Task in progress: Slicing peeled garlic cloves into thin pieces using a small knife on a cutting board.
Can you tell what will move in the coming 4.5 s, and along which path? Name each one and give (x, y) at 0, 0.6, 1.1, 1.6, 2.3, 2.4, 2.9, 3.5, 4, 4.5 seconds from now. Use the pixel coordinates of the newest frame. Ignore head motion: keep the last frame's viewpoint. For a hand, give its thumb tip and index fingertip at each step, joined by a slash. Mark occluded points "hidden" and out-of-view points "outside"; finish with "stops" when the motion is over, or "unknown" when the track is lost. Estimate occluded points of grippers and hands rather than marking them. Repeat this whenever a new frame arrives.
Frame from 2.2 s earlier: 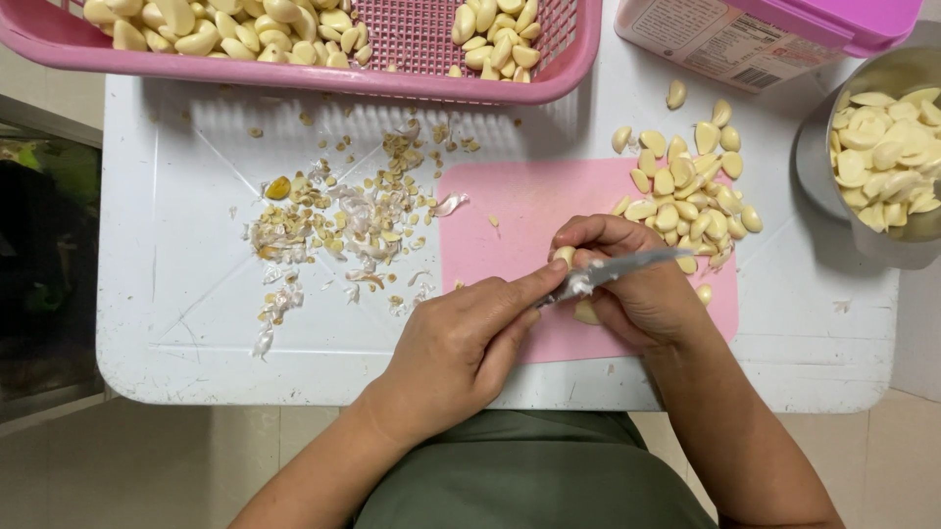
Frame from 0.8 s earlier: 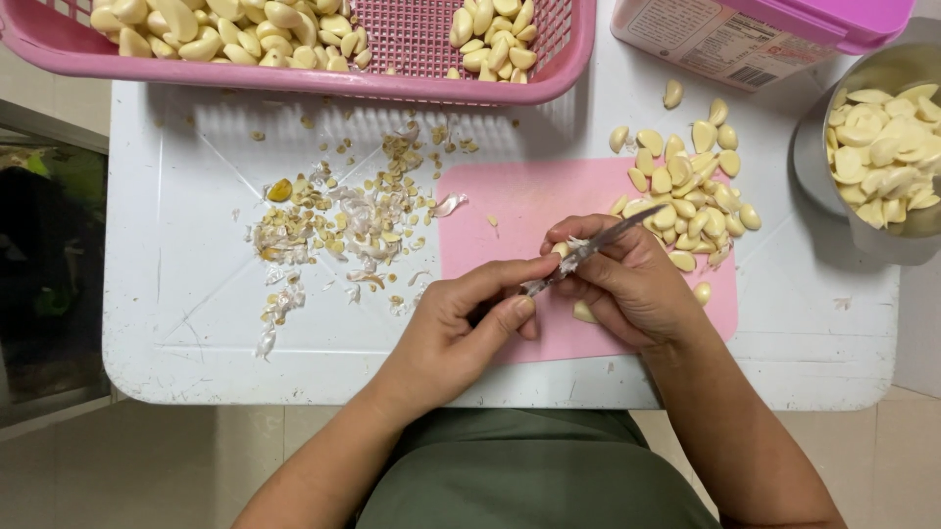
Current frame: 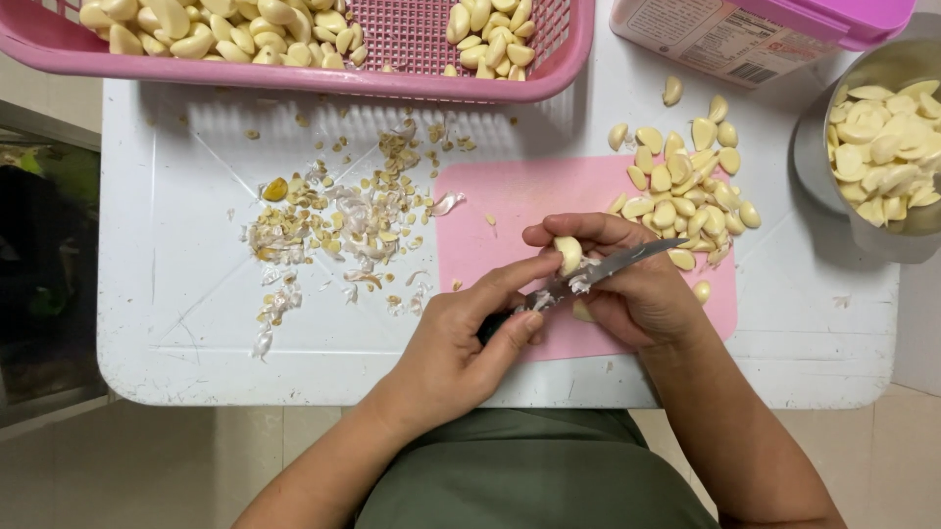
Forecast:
small paring knife: (579, 279) (593, 273) (540, 247) (552, 259) (516, 272) (516, 272) (524, 263) (488, 271) (542, 280) (547, 281)
peeled garlic clove: (568, 254) (564, 253) (557, 254) (554, 247) (538, 265) (538, 265) (532, 266) (591, 297) (591, 297) hidden
peeled garlic clove: hidden hidden hidden hidden hidden hidden hidden (613, 224) (551, 250) (545, 257)
left hand: (532, 317)/(556, 262) (530, 307)/(563, 268) (505, 292)/(524, 242) (514, 300)/(539, 258) (465, 353)/(505, 288) (459, 355)/(503, 290) (457, 346)/(508, 281) (449, 333)/(472, 269) (510, 331)/(517, 265) (508, 333)/(527, 270)
right hand: (571, 279)/(552, 226) (572, 275)/(546, 231) (561, 273)/(555, 204) (552, 276)/(562, 193) (542, 273)/(537, 261) (541, 274)/(536, 262) (542, 272)/(536, 262) (636, 230)/(613, 211) (566, 266)/(546, 237) (559, 274)/(543, 238)

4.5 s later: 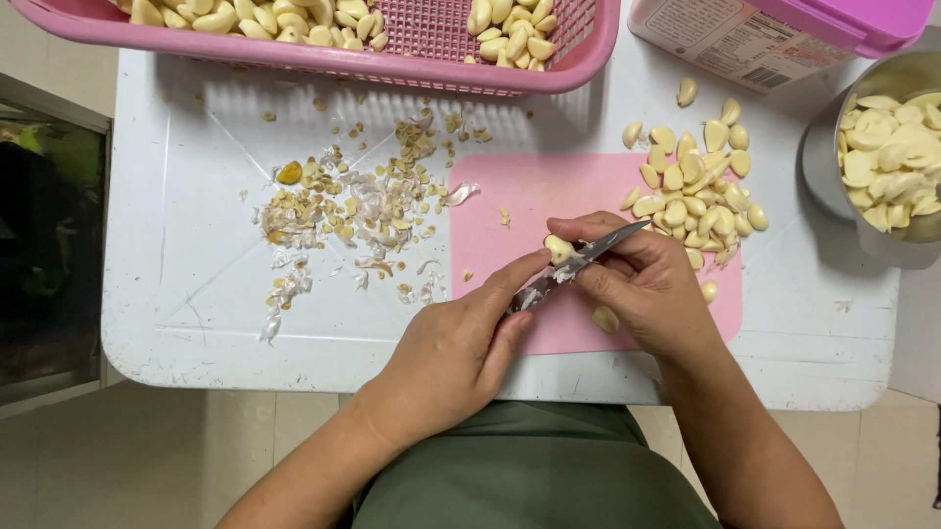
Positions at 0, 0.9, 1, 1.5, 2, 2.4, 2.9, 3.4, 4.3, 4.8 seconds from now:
small paring knife: (563, 270) (548, 249) (543, 248) (534, 254) (547, 247) (504, 214) (493, 209) (565, 249) (560, 247) (548, 244)
peeled garlic clove: (559, 248) (558, 241) (558, 244) (555, 248) (547, 246) (539, 246) (543, 246) (555, 238) (562, 242) (563, 245)
left hand: (521, 322)/(543, 259) (522, 292)/(528, 260) (517, 287)/(526, 259) (505, 294)/(521, 264) (520, 285)/(530, 220) (526, 265)/(494, 186) (524, 255)/(496, 184) (528, 289)/(531, 225) (526, 287)/(549, 243) (519, 274)/(549, 250)
right hand: (572, 266)/(558, 230) (564, 255)/(573, 189) (562, 257)/(574, 188) (558, 255)/(574, 183) (554, 262)/(573, 181) (542, 268)/(563, 192) (539, 268)/(563, 220) (556, 255)/(573, 193) (573, 254)/(572, 197) (577, 248)/(570, 204)

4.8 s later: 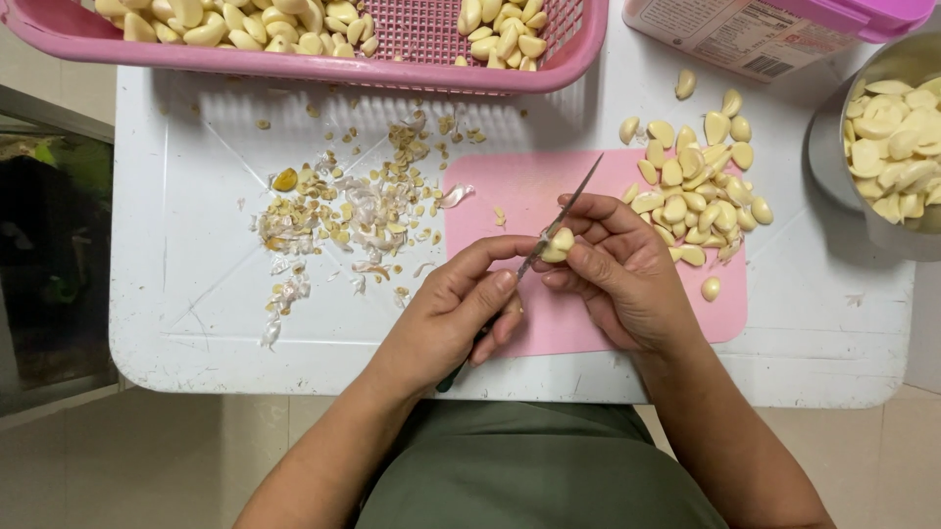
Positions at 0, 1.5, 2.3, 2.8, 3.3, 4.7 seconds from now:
small paring knife: (540, 245) (550, 257) (549, 261) (532, 254) (558, 245) (507, 269)
peeled garlic clove: (557, 245) (558, 244) (548, 257) (535, 260) (599, 277) hidden
left hand: (510, 277)/(542, 251) (520, 297)/(538, 238) (519, 297)/(541, 252) (510, 291)/(528, 265) (534, 282)/(542, 249) (482, 317)/(508, 269)
right hand: (571, 249)/(564, 204) (562, 265)/(558, 225) (550, 275)/(549, 215) (532, 280)/(570, 184) (602, 278)/(618, 177) (564, 262)/(569, 247)

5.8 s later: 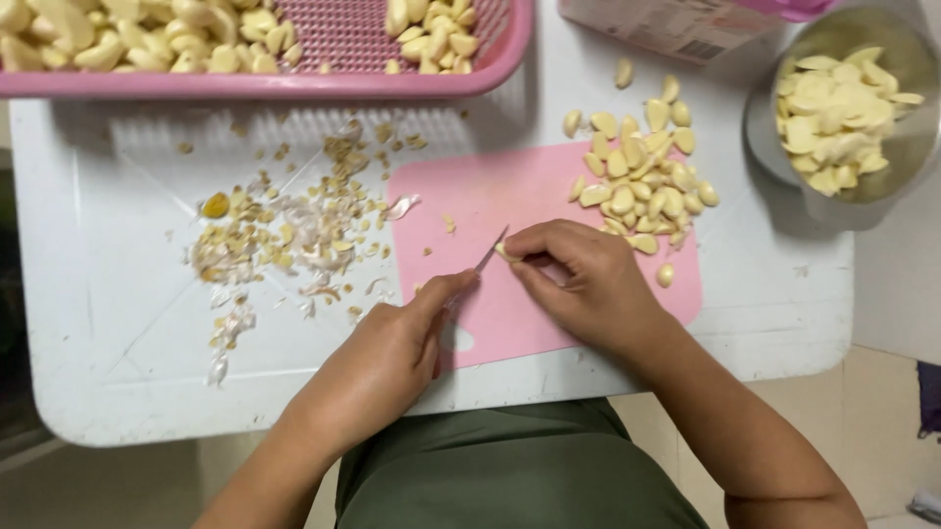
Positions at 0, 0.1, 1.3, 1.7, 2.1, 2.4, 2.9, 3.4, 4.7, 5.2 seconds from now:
small paring knife: (476, 270) (483, 264) (530, 280) (532, 272) (495, 258) (524, 275) (473, 245) (466, 268) (458, 255) (461, 267)
peeled garlic clove: hidden hidden (539, 246) (539, 246) (531, 252) (533, 249) (526, 245) (511, 233) (531, 274) (531, 274)
peeled garlic clove: hidden hidden hidden hidden hidden hidden hidden hidden (629, 205) (502, 238)
left hand: (432, 332)/(475, 283) (435, 330)/(478, 279) (497, 320)/(510, 259) (486, 319)/(514, 259) (468, 300)/(493, 245) (486, 318)/(514, 255) (450, 284)/(474, 230) (450, 320)/(470, 265) (427, 326)/(456, 255) (443, 329)/(459, 267)
right hand: (512, 263)/(509, 253) (519, 264)/(510, 256) (550, 276)/(527, 238) (534, 278)/(531, 199) (525, 274)/(535, 192) (520, 273)/(534, 175) (521, 267)/(533, 176) (505, 243)/(503, 228) (636, 211)/(627, 194) (504, 246)/(506, 241)

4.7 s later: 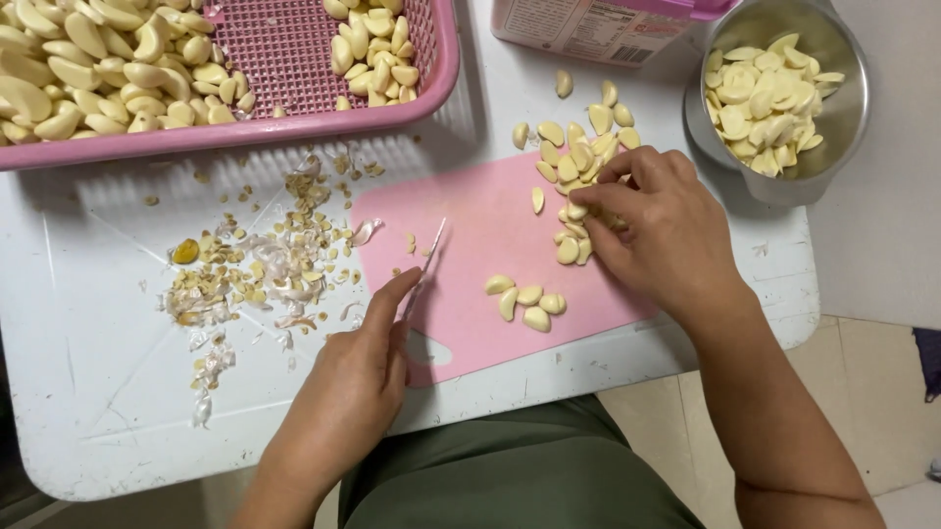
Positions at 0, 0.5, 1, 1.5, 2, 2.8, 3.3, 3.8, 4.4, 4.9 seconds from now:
small paring knife: (421, 275) (424, 286) (434, 289) (445, 282) (404, 294) (462, 292) (465, 293) (457, 275) (462, 279) (462, 284)
peeled garlic clove: (578, 209) (469, 250) (470, 254) (471, 254) (487, 255) (485, 266) (485, 262) (488, 267) (485, 265) (481, 256)
left hand: (397, 347)/(419, 275) (412, 348)/(422, 286) (410, 359)/(433, 299) (423, 359)/(443, 289) (395, 344)/(399, 297) (444, 342)/(446, 281) (444, 343)/(446, 275) (438, 324)/(445, 271) stops
right hand: (585, 213)/(574, 199) (463, 261)/(464, 256) (461, 269)/(461, 260) (462, 268)/(462, 264) (476, 279)/(474, 240) (485, 294)/(467, 265) (485, 292)/(475, 255) (474, 291)/(477, 255) (472, 294)/(478, 258) (475, 288)/(471, 250)

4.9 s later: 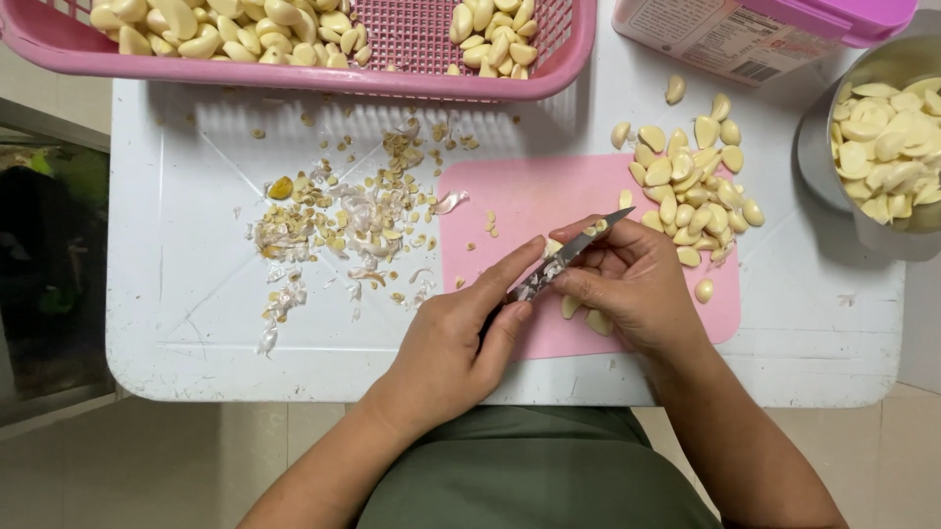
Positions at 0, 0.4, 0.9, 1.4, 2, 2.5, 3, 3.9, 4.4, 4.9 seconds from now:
small paring knife: (550, 269) (523, 252) (545, 260) (543, 266) (521, 240) (531, 248) (510, 235) (503, 263) (516, 255) (517, 254)
peeled garlic clove: (554, 248) (556, 258) (555, 263) (556, 255) (555, 253) (567, 273) (595, 297) stops
peeled garlic clove: hidden hidden hidden hidden hidden hidden (652, 261) (558, 231) (550, 229) (547, 229)
left hand: (521, 309)/(538, 247) (506, 289)/(522, 235) (519, 302)/(537, 250) (519, 309)/(533, 245) (498, 279)/(523, 235) (504, 285)/(529, 236) (483, 278)/(504, 230) (489, 302)/(498, 250) (489, 303)/(510, 261) (477, 297)/(514, 259)
right hand: (553, 277)/(555, 239) (550, 281)/(557, 247) (547, 283)/(561, 232) (553, 265)/(579, 202) (549, 278)/(574, 202) (570, 291)/(581, 250) (658, 275)/(651, 256) (570, 237)/(556, 218) (554, 238)/(545, 224) (553, 239)/(543, 225)

